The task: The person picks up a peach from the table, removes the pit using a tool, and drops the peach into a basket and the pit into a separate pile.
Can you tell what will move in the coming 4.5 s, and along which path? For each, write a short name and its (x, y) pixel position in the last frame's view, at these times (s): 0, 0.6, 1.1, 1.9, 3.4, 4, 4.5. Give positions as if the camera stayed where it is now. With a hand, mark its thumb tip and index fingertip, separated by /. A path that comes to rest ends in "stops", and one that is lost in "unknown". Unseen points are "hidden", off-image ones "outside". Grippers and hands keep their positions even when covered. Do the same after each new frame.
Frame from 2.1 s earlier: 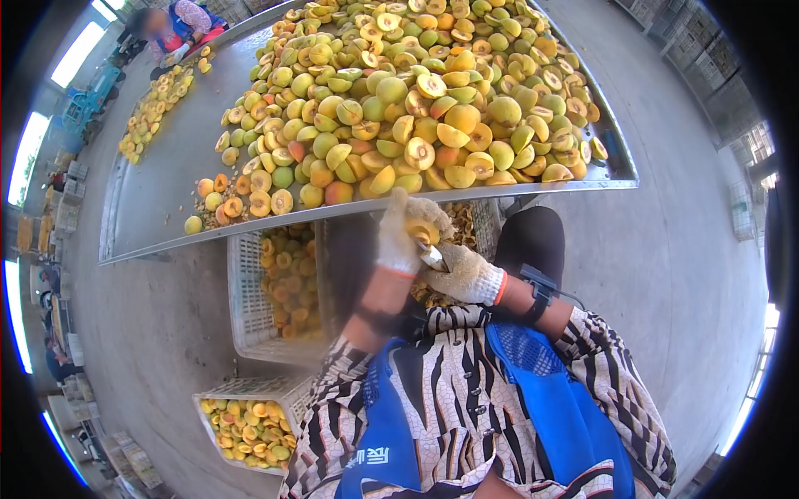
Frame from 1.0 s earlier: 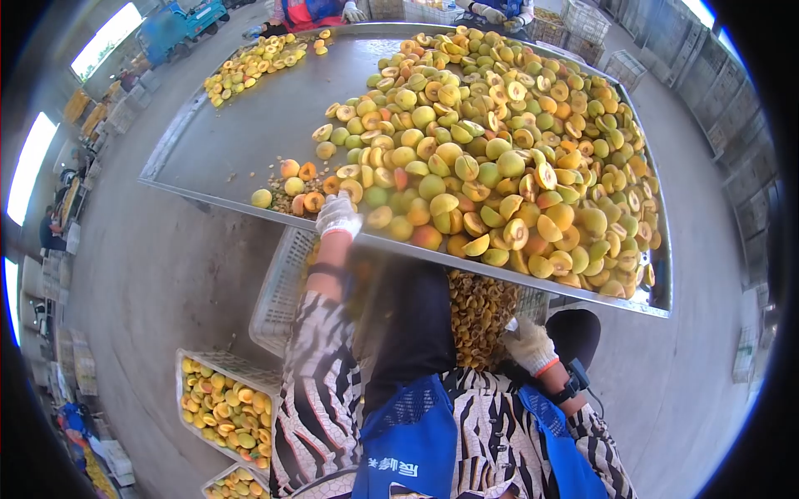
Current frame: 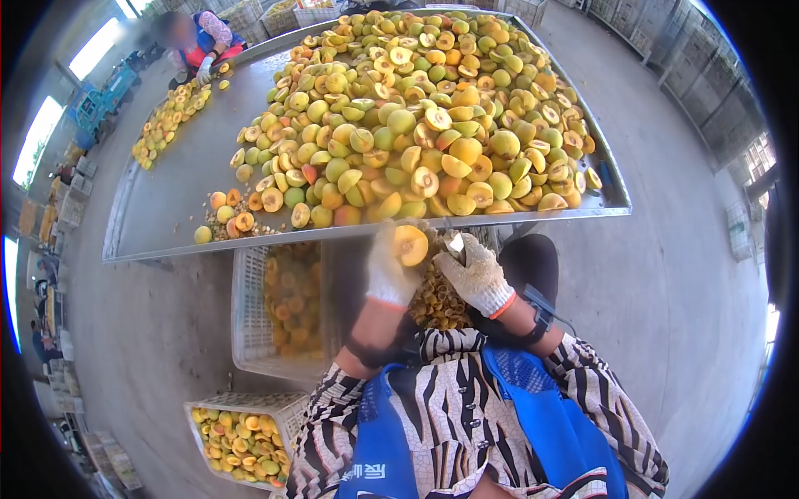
metal pitting tool: (454, 245) (433, 272) (438, 273) (439, 282) (428, 288) (427, 293) (440, 296)
yellow peach half: (411, 245) (416, 256) (422, 258) (440, 260) (416, 268) (419, 275) (419, 276)
left hand: (386, 220)/(411, 218) (394, 228)/(417, 231) (406, 229)/(428, 237) (428, 230)/(445, 239) (406, 248)/(422, 250) (410, 259)/(423, 257) (427, 270)/(428, 274)
right hand: (438, 259)/(445, 236) (440, 290)/(438, 273) (442, 294)/(445, 276) (428, 297)/(430, 287) (421, 304)/(429, 290) (424, 317)/(435, 329) (442, 317)/(441, 326)

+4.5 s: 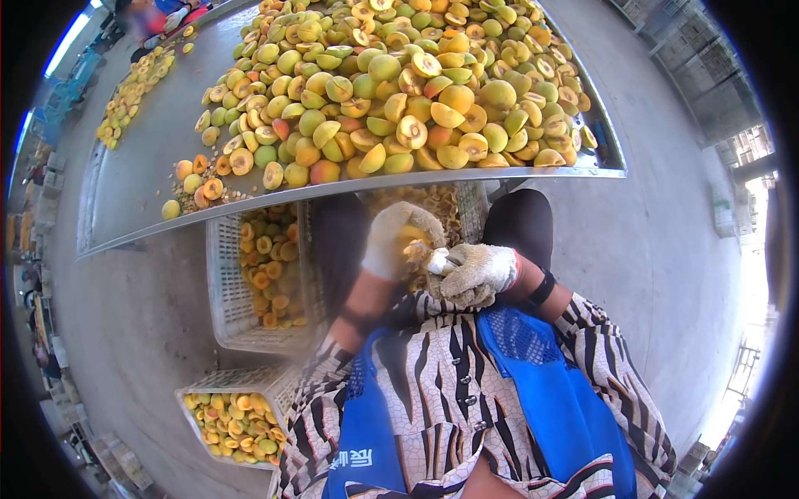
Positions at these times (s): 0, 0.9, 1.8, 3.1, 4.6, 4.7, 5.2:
metal pitting tool: (438, 262) (447, 225) (406, 226) (421, 231) (428, 239) stops
yellow-green peach half: (273, 175) (270, 163) (379, 214) (411, 205) hidden hidden hidden
red-blushed peach half: (282, 130) (282, 130) (282, 130) (282, 130) (282, 130) (280, 130) (317, 150)
left hand: (421, 231)/(422, 235) (277, 166)/(260, 158) (352, 190)/(374, 181) (394, 183)/(405, 181) (270, 153)/(251, 144) (282, 136)/(266, 116) (276, 149)/(274, 143)
right hand: (442, 286)/(440, 295) (436, 241)/(445, 241) (408, 242)/(417, 234) (414, 259)/(408, 260) (431, 252)/(438, 240) (429, 259)/(438, 246) (427, 250)/(437, 242)

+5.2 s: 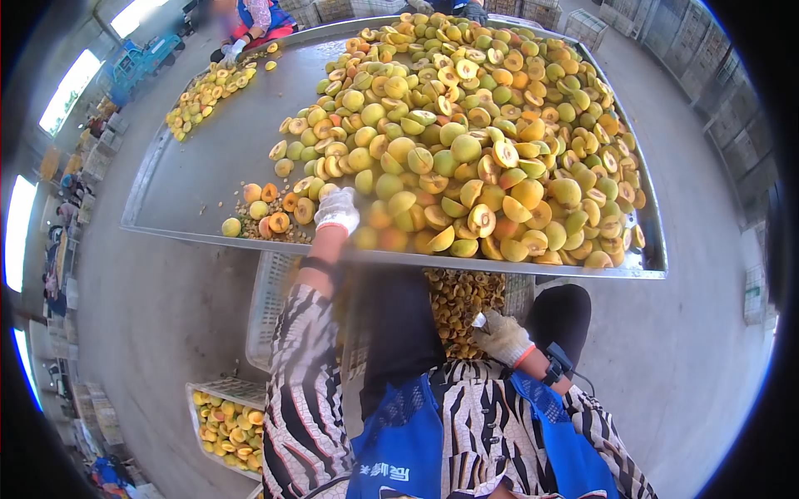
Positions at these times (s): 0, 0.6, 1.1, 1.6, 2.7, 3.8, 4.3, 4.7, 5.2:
metal pitting tool: (479, 321) (462, 304) (458, 319) (460, 319) (493, 313) (474, 310) (460, 324) (458, 332) (469, 334)
red-blushed peach half: (392, 219) (448, 274) (439, 300) (449, 301) (434, 298) hidden hidden hidden hidden
pale yellow peach half: hidden (353, 230) (353, 230) (353, 230) (353, 230) (413, 279) (446, 310) (449, 318) (460, 319)
left hand: (351, 204)/(349, 197) (439, 272)/(450, 262) (413, 276)/(441, 280) (427, 280)/(447, 280) (427, 278)/(436, 277) (385, 251)/(414, 255) (420, 281)/(446, 286) (427, 286)/(452, 298) (454, 290)/(471, 296)
right hand: (473, 332)/(484, 325) (454, 315)/(461, 298) (458, 337)/(465, 321) (457, 336)/(464, 323) (489, 341)/(484, 337) (462, 326)/(474, 313) (460, 340)/(469, 324) (454, 348)/(463, 335) (460, 353)/(457, 345)

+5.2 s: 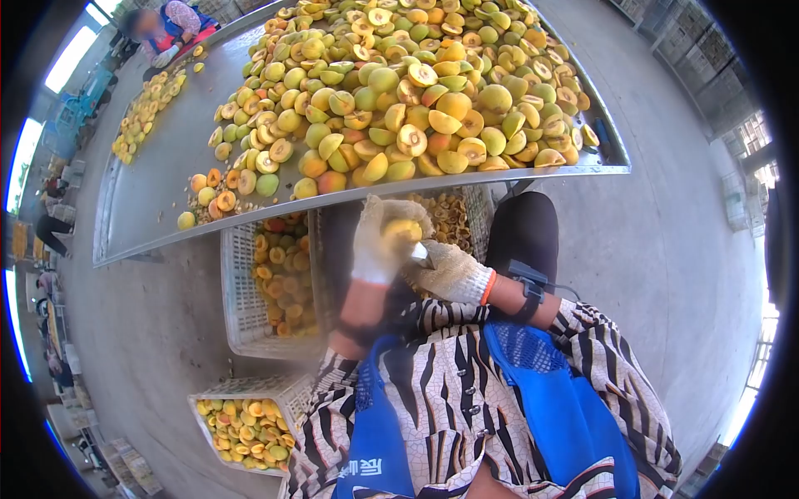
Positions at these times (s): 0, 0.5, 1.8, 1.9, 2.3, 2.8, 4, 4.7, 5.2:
metal pitting tool: (419, 252) (417, 255) (441, 224) (445, 225) (402, 236) (412, 245) (414, 252) (420, 251) (425, 237)
yellow peach half: (305, 188) (305, 188) (296, 183) (289, 176) (354, 217) (395, 230) (402, 231) (342, 223) hidden
left hand: (387, 203)/(410, 209) (383, 201)/(403, 205) (298, 174)/(285, 169) (282, 170)/(277, 164) (324, 193)/(351, 190) (377, 204)/(396, 206) (386, 196)/(412, 210) (305, 200)/(330, 201) (319, 160)/(294, 147)
right hand: (414, 272)/(412, 267) (412, 268)/(415, 266) (429, 252)/(434, 249) (434, 249)/(440, 249) (397, 254)/(408, 236) (420, 263)/(426, 244) (411, 272)/(412, 271) (426, 265)/(420, 247) (425, 250)/(432, 240)

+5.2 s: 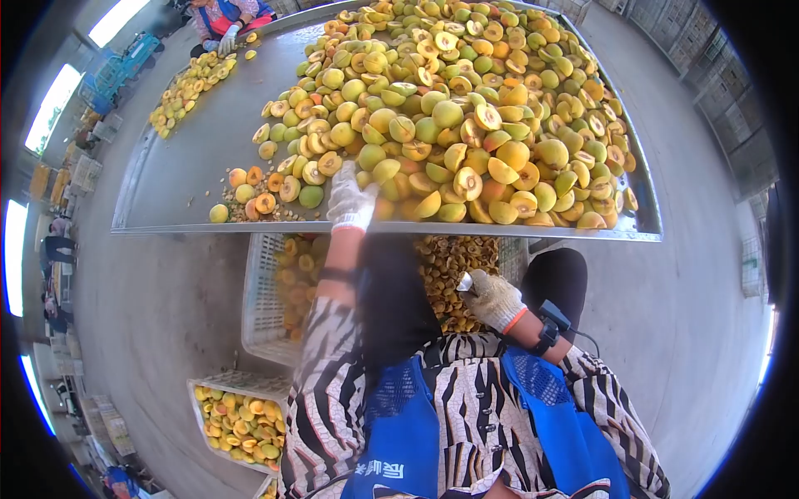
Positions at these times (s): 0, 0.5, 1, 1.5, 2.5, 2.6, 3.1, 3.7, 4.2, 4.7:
metal pitting tool: (466, 282) (480, 258) (463, 284) (459, 286) (466, 288) (460, 289) (456, 292) (458, 296) (456, 304) (450, 303)
orange-yellow peach half: (363, 180) (428, 229) (431, 263) (446, 266) (454, 276) (447, 275) (450, 279) (453, 278) (451, 287) (450, 288)
left hand: (372, 185)/(347, 165) (412, 230)/(413, 208) (409, 240)/(434, 239) (422, 246)/(442, 239) (445, 245)/(466, 252) (439, 245)/(458, 250) (450, 250)/(459, 257) (459, 264)/(459, 264) (453, 285)/(459, 276) (440, 275)/(453, 268)
right hand: (464, 295)/(472, 285) (461, 271)/(466, 260) (458, 301)/(470, 287) (457, 302)/(458, 293) (467, 303)/(463, 293) (465, 305)/(463, 297) (453, 305)/(453, 296) (452, 322)/(446, 323) (444, 320)/(450, 317) (442, 327)/(440, 329)

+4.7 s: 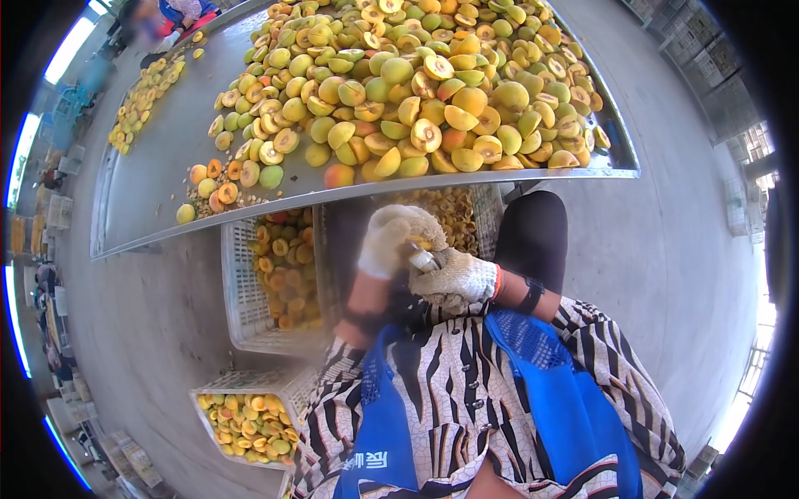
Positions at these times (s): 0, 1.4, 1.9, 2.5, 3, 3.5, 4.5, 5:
metal pitting tool: (422, 259) (450, 233) (423, 229) (421, 244) (429, 252) (440, 254) (449, 227) (428, 240)
red-orange peach half: (340, 176) hidden (366, 212) (406, 224) (418, 227) (431, 233) hidden hidden
yellow peach half: hidden hidden (318, 182) (318, 182) (318, 182) (318, 182) (308, 165) (395, 228)
left hand: (405, 230)/(418, 222) (353, 170)/(330, 158) (332, 194)/(363, 187) (388, 205)/(399, 202) (404, 207)/(421, 207) (430, 218)/(439, 232) (325, 172)/(303, 161) (369, 199)/(388, 196)
right hand: (417, 286)/(416, 289) (442, 253)/(440, 246) (416, 245)/(428, 235) (422, 260)/(424, 249) (423, 279)/(425, 280) (439, 253)/(448, 272) (447, 266)/(437, 246) (425, 254)/(429, 247)

